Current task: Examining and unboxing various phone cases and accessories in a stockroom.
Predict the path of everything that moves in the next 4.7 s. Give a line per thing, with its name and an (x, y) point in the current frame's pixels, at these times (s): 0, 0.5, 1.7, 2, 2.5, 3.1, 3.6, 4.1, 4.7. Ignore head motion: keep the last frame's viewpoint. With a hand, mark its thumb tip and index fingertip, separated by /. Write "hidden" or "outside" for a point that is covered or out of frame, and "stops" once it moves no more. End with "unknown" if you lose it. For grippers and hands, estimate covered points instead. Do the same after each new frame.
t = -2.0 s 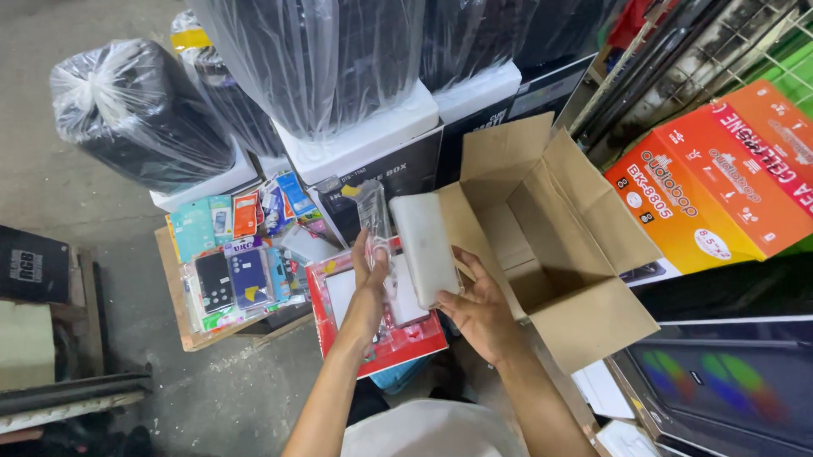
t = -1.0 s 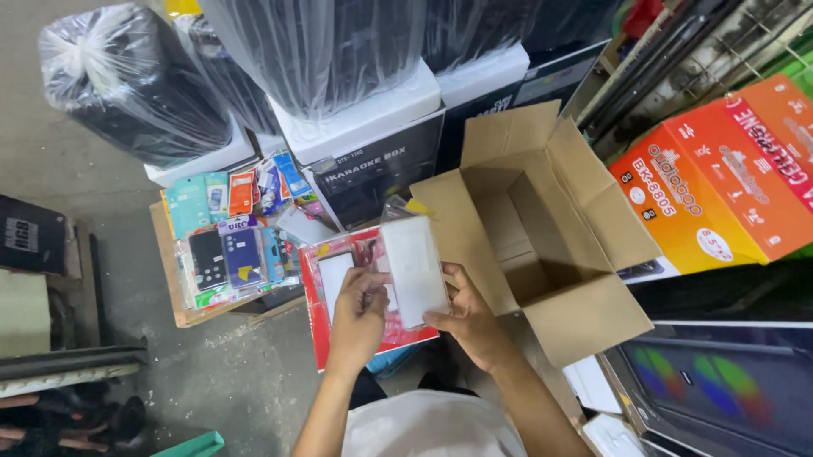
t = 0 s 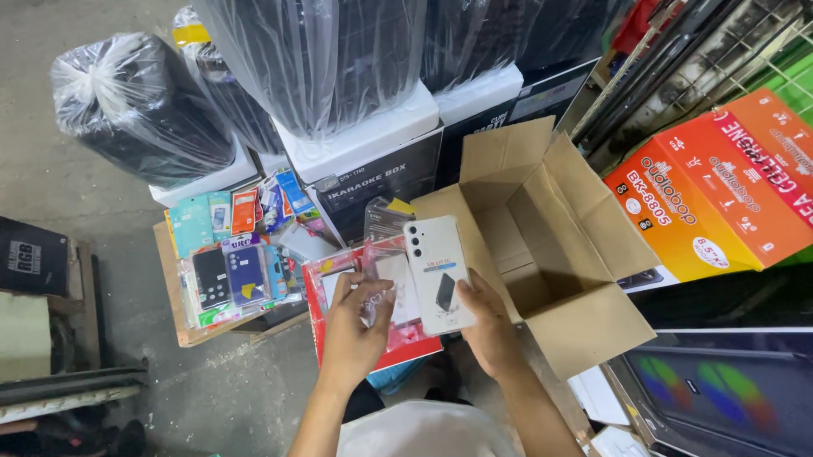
clear phone case with white insert: (440, 274) (443, 288) (411, 235) (432, 222) (395, 241) (397, 242) (399, 246) (415, 253) (441, 272)
clear plastic sleeve with yellow sticker: (387, 260) (407, 281) (374, 258) (382, 263) (374, 266) (425, 246) (381, 259) (357, 255) (379, 289)
left hand: (392, 298)/(390, 285) (416, 316)/(419, 308) (397, 295)/(393, 282) (387, 295)/(387, 283) (389, 280)/(387, 278) (400, 287)/(409, 273) (383, 280)/(384, 286) (352, 286)/(363, 276) (375, 314)/(377, 304)
right hand: (462, 285)/(444, 272) (458, 305)/(457, 286) (433, 264)/(435, 237) (441, 255)/(430, 229) (429, 265)/(431, 237) (388, 310)/(399, 266) (427, 285)/(428, 255) (435, 283)/(435, 252) (435, 286)/(428, 277)

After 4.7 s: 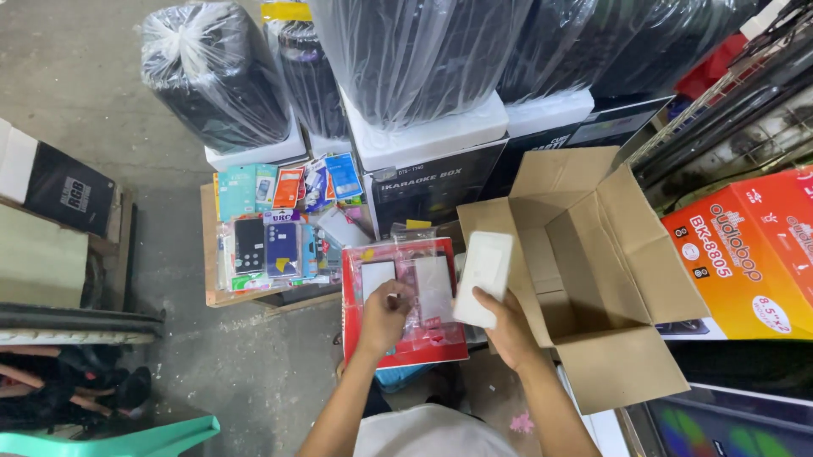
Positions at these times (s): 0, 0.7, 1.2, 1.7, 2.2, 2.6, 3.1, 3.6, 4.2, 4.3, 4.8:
clear phone case with white insert: (483, 278) (437, 283) (437, 283) (435, 278) stops
clear plastic sleeve with yellow sticker: (417, 282) (429, 286) (433, 289) (441, 278) stops
navy blue phone case: (282, 249) (282, 249) (282, 249) (282, 249) (282, 249) (282, 249) (296, 241) (271, 222) (344, 239) (373, 251) (456, 303)
clear UKC sleeve with purple header: (282, 244) (282, 244) (282, 244) (282, 244) (282, 244) (282, 244) (296, 237) (270, 218) (345, 231) (375, 242) (460, 296)
left hand: (408, 306)/(411, 296) (415, 300)/(405, 277) (422, 303)/(410, 275) (330, 350)/(326, 345) (316, 334)/(313, 329) (298, 343)/(299, 341) (267, 316)/(269, 317) (278, 303)/(285, 305) (350, 297)/(346, 281) (367, 301)/(361, 287) (394, 341)/(412, 322)
right hand: (478, 290)/(470, 280) (444, 297)/(463, 270) (447, 300)/(457, 271) (442, 290)/(452, 266) (307, 302)/(309, 284) (309, 275)/(321, 271) (312, 276)/(331, 273) (309, 261)/(313, 265) (375, 295)/(376, 285) (390, 309)/(392, 290) (477, 311)/(457, 300)

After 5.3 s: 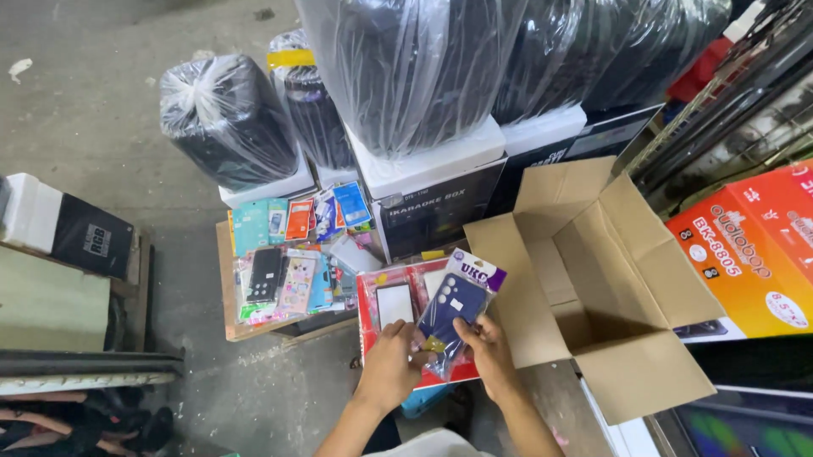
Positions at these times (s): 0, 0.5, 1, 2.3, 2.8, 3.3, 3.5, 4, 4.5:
navy blue phone case: (451, 314) (468, 308) (492, 312) (437, 349) (428, 354) (397, 326) (392, 317) (401, 333) (388, 344)
clear UKC sleeve with purple header: (455, 308) (472, 302) (504, 310) (442, 354) (431, 359) (396, 344) (383, 331) (381, 342) (373, 348)
left hand: (429, 359)/(418, 344) (430, 358)/(438, 344) (439, 366)/(440, 345) (381, 344)/(395, 328) (374, 323)/(385, 297) (424, 337)/(374, 282) (413, 333)/(376, 277) (405, 369)/(401, 302) (398, 379)/(408, 314)
right hand: (458, 323)/(452, 318) (481, 307)/(476, 304) (502, 317)/(504, 308) (467, 358)/(465, 340) (453, 366)/(450, 348) (410, 373)/(415, 347) (416, 374)/(409, 360) (444, 327)/(437, 323) (422, 348)/(427, 334)

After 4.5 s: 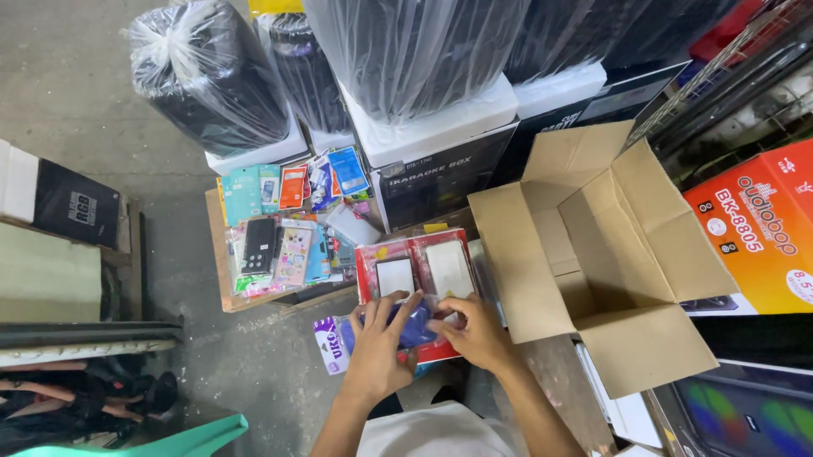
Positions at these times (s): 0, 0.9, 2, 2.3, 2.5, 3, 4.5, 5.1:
navy blue phone case: (400, 328) (413, 315) (437, 305) (441, 296) (436, 300) (460, 290) (500, 242) (476, 218)
clear UKC sleeve with purple header: (385, 331) (405, 317) (428, 309) (427, 301) (424, 304) (399, 305) (364, 321) (436, 260)
left hand: (410, 358)/(418, 292) (409, 347)/(417, 277) (414, 348)/(396, 285) (388, 297)/(387, 303) (382, 296)/(379, 305) (358, 303)/(359, 308) (377, 316)/(341, 263) (434, 249)/(449, 246)
right hand: (432, 324)/(437, 310) (444, 314)/(449, 310) (475, 287)/(474, 282) (488, 292)/(488, 288) (481, 297)/(480, 293) (503, 280)/(495, 280) (523, 275)/(528, 242) (500, 257)/(503, 227)

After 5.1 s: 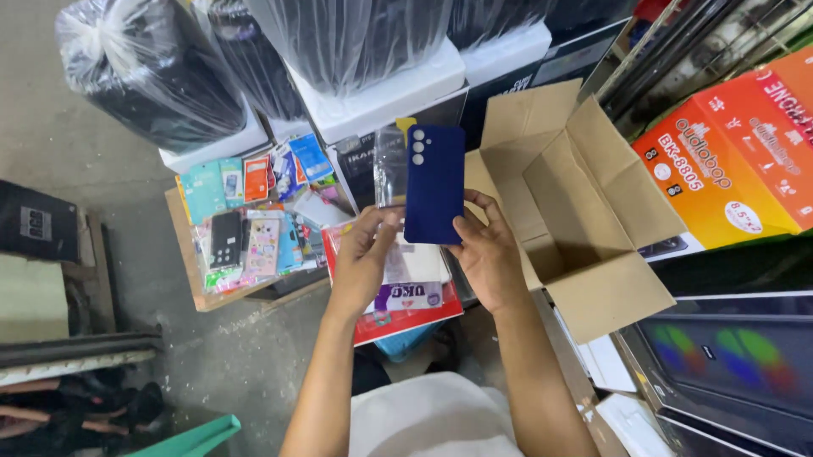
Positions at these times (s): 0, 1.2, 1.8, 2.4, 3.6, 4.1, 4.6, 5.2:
navy blue phone case: (434, 184) (393, 220) (400, 238) (448, 251) (369, 261) (365, 258) (369, 247) (369, 247)
clear UKC sleeve with purple header: (399, 228) (378, 256) (368, 267) (339, 304) (361, 274) (386, 277) stops
left hand: (396, 217)/(411, 214) (403, 279)/(390, 246) (382, 275)/(377, 264) (331, 314)/(333, 287) (352, 281)/(341, 260) (330, 317)/(330, 313) (319, 362)/(315, 367) (309, 351)/(316, 355)
right hand: (460, 220)/(463, 192) (385, 249)/(407, 208) (423, 246)/(405, 244) (463, 263)/(450, 249) (352, 282)/(397, 253) (359, 280)/(390, 244) (368, 278)/(386, 238) (273, 284)/(275, 270)

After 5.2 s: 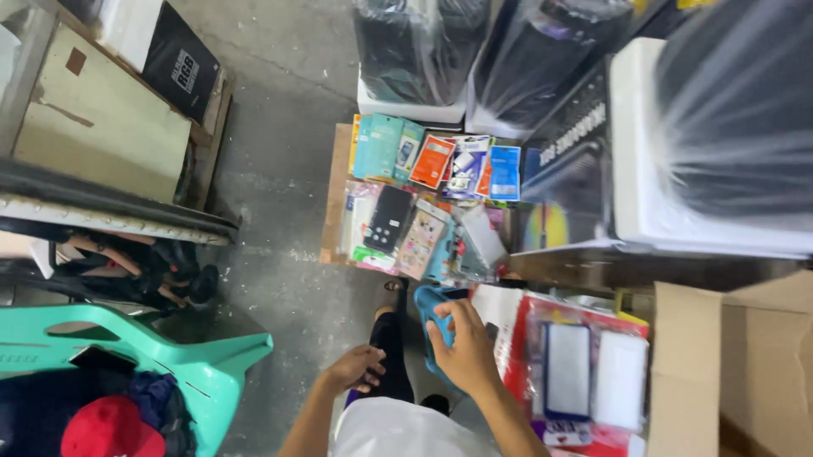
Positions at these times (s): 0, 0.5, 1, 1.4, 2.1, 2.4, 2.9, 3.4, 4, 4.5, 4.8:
black phone case in green-header package: (387, 220) (387, 220) (381, 205) (382, 193) (549, 393) (574, 418) (557, 422) (554, 368) (562, 389) outside outside
left hand: (382, 353)/(383, 358) (359, 249)/(352, 241) (366, 242)/(360, 242) (365, 245)/(365, 243) (523, 386)/(514, 352) (545, 391)/(540, 366) (520, 352)/(517, 344) (485, 319)/(485, 307) (533, 390)/(556, 351) (557, 418)/(542, 366) (561, 437)/(541, 376)
right hand: (432, 324)/(441, 310) (389, 243)/(406, 239) (389, 238)/(404, 240) (403, 226)/(415, 221) (546, 359)/(556, 336) (581, 389)/(587, 359) (559, 410)/(564, 383) (586, 401)/(597, 377) (605, 367)/(586, 370) (652, 427)/(619, 399) (624, 438)/(631, 421)

